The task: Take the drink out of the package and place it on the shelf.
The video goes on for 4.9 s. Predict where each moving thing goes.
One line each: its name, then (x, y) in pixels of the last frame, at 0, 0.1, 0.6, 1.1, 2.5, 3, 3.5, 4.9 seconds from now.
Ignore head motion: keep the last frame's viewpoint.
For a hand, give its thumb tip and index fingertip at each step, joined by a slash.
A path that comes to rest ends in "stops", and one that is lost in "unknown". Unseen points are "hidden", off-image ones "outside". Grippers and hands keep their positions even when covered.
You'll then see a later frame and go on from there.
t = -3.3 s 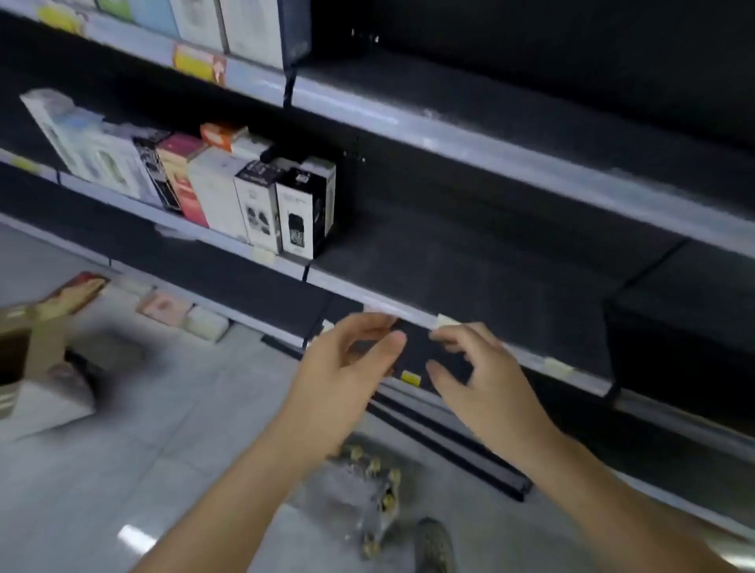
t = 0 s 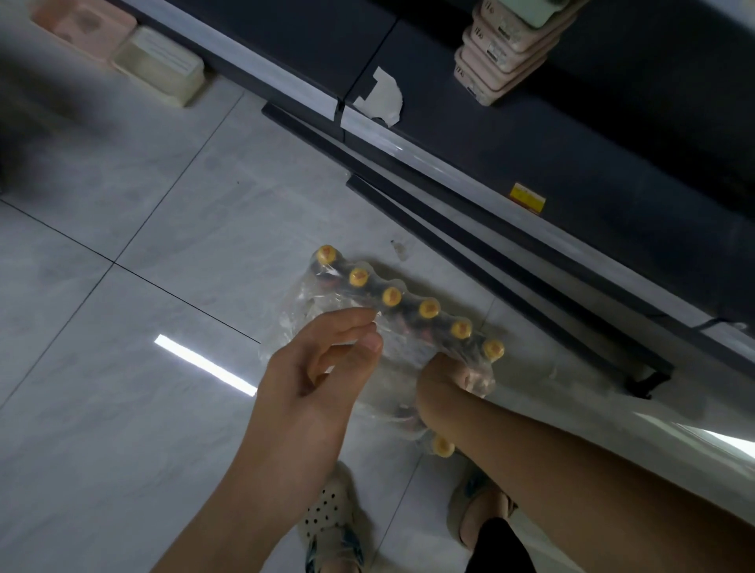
cola bottle with yellow cap and red label: hidden (415, 400) (440, 372) hidden hidden hidden hidden hidden
left hand: (372, 344)/(384, 319) (378, 343)/(391, 320) (431, 326)/(477, 266) unknown
right hand: (431, 386)/(435, 373) (429, 388)/(433, 376) (447, 395)/(462, 358) unknown

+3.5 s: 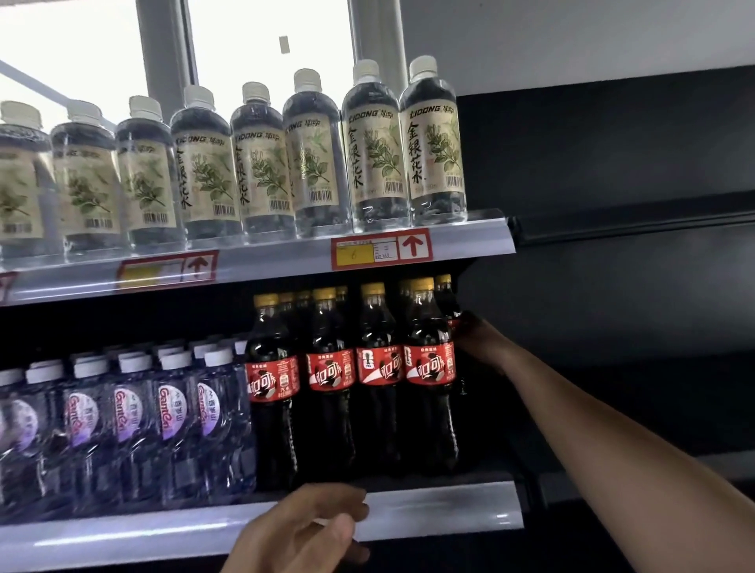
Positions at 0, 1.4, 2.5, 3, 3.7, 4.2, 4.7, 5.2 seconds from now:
left hand: outside/(366, 512) outside unknown
right hand: (434, 337)/(434, 334) outside unknown

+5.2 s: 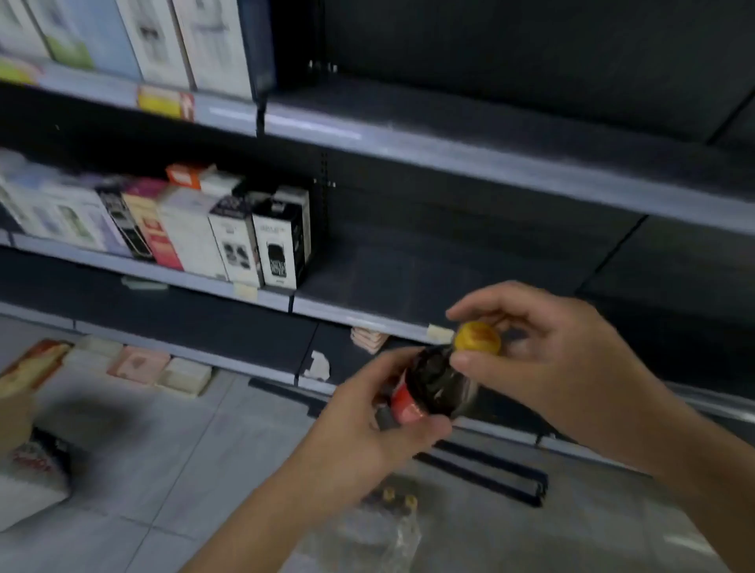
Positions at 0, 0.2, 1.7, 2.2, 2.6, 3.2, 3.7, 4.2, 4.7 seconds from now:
cola bottle with yellow cap and red label: (431, 388) (718, 232) hidden outside outside outside hidden hidden hidden
left hand: (445, 424)/(437, 363) (642, 340)/(618, 210) unknown
right hand: (459, 366)/(450, 329) outside unknown

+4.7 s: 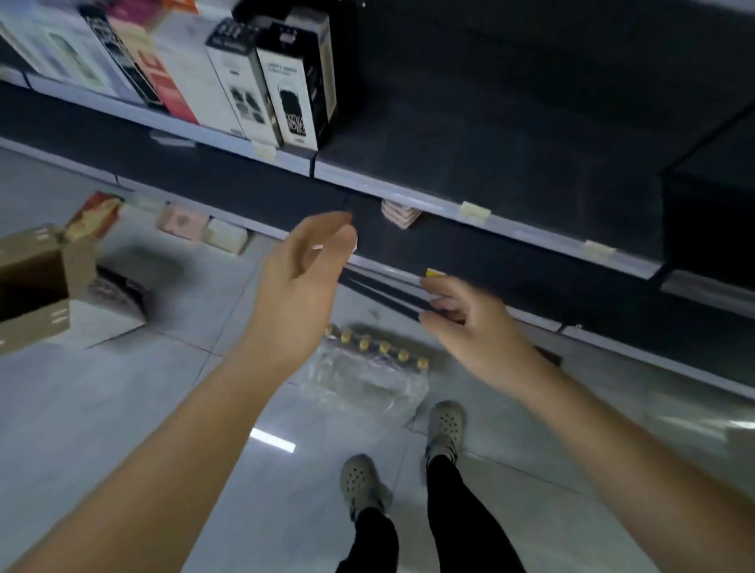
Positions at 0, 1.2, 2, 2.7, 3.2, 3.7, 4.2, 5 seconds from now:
cola bottle with yellow cap and red label: (383, 352) (383, 352) (381, 365) (397, 314) hidden hidden hidden hidden
left hand: (348, 226)/(356, 214) (373, 350)/(383, 330) (369, 368)/(374, 358) (410, 344)/(411, 314) unknown
right hand: (420, 313)/(417, 282) (374, 363)/(387, 350) (375, 368)/(383, 364) (399, 311)/(415, 298) unknown

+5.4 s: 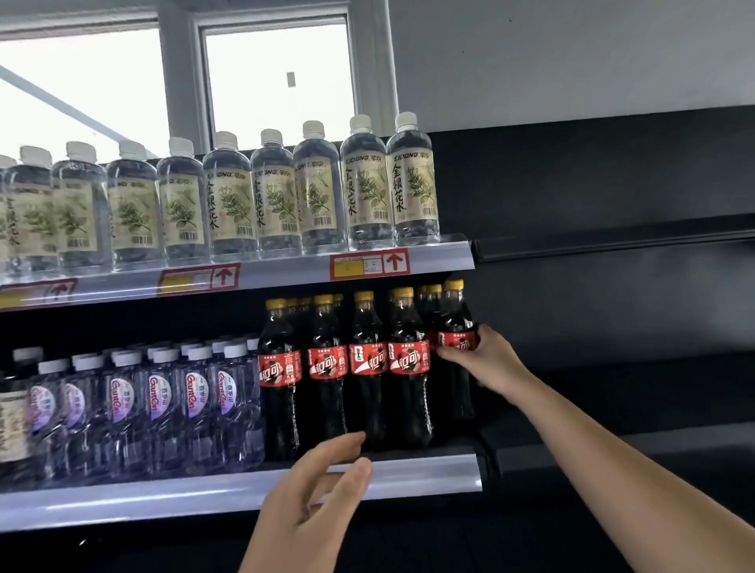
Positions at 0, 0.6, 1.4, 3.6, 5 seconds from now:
cola bottle with yellow cap and red label: (457, 351) (448, 351) hidden hidden (440, 348)
left hand: (369, 465)/(375, 431) (341, 477)/(349, 448) outside outside unknown
right hand: (438, 350)/(455, 341) (431, 355)/(443, 341) outside unknown

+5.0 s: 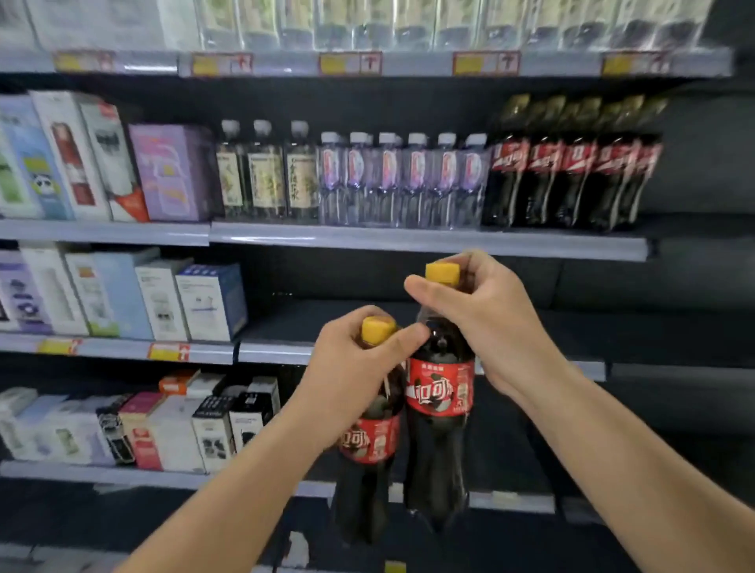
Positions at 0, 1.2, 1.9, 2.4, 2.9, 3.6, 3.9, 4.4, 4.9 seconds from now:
cola bottle with yellow cap and red label: (439, 396) (741, 191) (668, 161) (696, 161) (640, 159) (694, 134) (694, 134) (694, 134) hidden
cola bottle with yellow cap and red label: (367, 435) (682, 220) (686, 181) (698, 182) (741, 146) (718, 148) (738, 153) (680, 151) (659, 155)
left hand: (426, 327)/(399, 350) outside/(694, 174) outside/(694, 131) outside/(713, 136) outside outside/(747, 93) outside/(751, 88) (646, 156)/(638, 165) (600, 168)/(595, 175)
right hand: (402, 285)/(428, 278) outside/(732, 133) (683, 129)/(680, 122) (710, 126)/(702, 123) (645, 137)/(640, 129) (728, 110)/(710, 113) (725, 160)/(726, 133) (668, 155)/(677, 142) (640, 164)/(647, 152)

